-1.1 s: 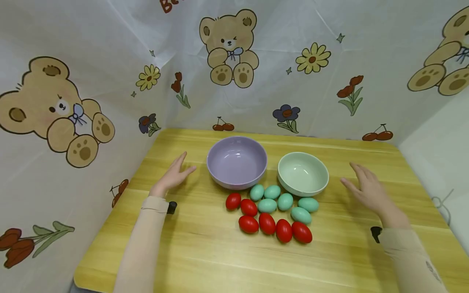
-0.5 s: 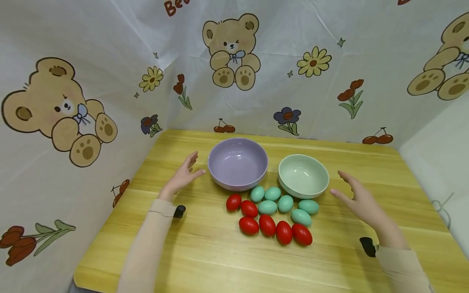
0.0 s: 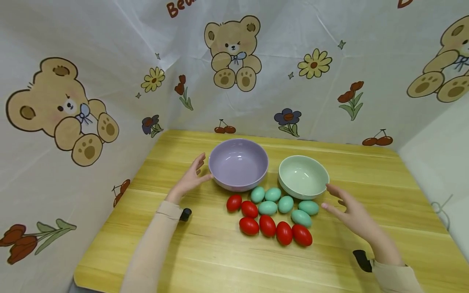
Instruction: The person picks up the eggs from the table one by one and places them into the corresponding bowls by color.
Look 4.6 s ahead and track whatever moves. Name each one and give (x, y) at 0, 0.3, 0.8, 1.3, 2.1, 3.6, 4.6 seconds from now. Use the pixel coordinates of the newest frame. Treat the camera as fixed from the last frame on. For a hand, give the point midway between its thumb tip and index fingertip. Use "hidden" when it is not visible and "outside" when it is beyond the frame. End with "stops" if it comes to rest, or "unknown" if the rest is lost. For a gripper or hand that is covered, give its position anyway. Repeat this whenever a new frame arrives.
red egg: (302, 235) (302, 235) (302, 235) (302, 235) (301, 237) (284, 197) (248, 161)
right hand: (328, 196) (319, 208) (308, 229) (304, 237) (301, 240) (285, 197) (251, 160)

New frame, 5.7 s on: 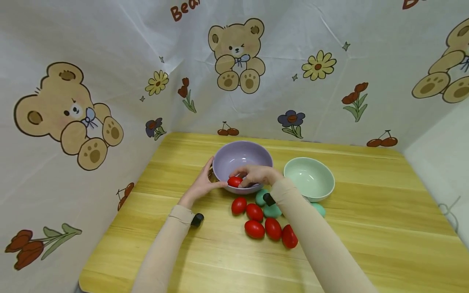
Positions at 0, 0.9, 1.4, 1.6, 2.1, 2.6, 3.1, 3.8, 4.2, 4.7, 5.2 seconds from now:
right hand: (238, 184) (240, 182) (242, 174) (243, 171) (262, 181) (286, 206) (291, 228) (288, 237) (288, 236) (288, 239) (289, 235)

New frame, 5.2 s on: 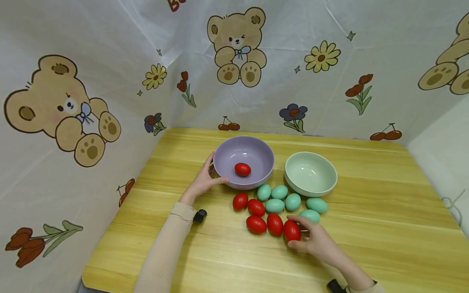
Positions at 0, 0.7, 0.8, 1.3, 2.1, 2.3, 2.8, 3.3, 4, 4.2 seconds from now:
red egg: (292, 231) (286, 201) (285, 193) (267, 172) (251, 157) (250, 155) (248, 156) (248, 161) (246, 165) (247, 167)
right hand: (291, 232) (284, 201) (283, 193) (266, 171) (252, 155) (251, 153) (248, 155) (249, 162) (249, 159) (249, 155)

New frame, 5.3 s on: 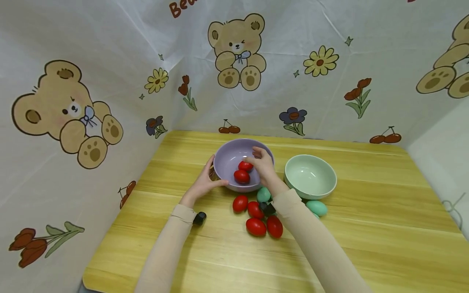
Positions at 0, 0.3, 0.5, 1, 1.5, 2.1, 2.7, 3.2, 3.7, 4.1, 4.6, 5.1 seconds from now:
red egg: (275, 226) (275, 226) (275, 226) (275, 226) (275, 226) (275, 226) (275, 226) (273, 229) (273, 231) (273, 230) (272, 222) (277, 185)
right hand: (251, 153) (251, 155) (251, 158) (256, 176) (264, 199) (274, 216) (275, 221) (273, 229) (273, 231) (273, 230) (272, 222) (279, 185)

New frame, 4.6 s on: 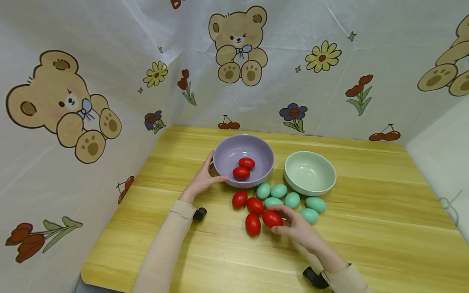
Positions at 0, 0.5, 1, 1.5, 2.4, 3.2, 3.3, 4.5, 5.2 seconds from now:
red egg: (273, 219) (278, 182) (269, 157) (259, 147) (244, 161) (244, 165) stops
right hand: (272, 218) (279, 181) (271, 155) (261, 146) (245, 160) (245, 165) (245, 165) (248, 158) (250, 154)

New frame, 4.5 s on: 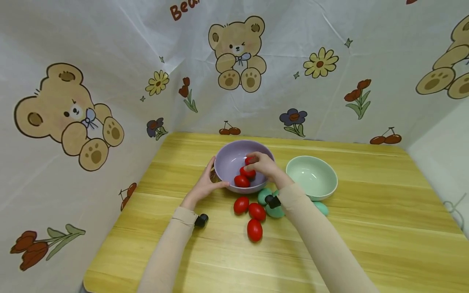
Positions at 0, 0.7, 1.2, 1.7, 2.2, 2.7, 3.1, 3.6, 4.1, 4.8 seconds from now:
red egg: (254, 230) (254, 230) (254, 230) (254, 230) (256, 229) (251, 236) (251, 237) (250, 238) (251, 232) (255, 197)
right hand: (248, 162) (250, 159) (252, 187) (253, 222) (253, 229) (250, 238) (250, 239) (250, 239) (251, 231) (255, 195)

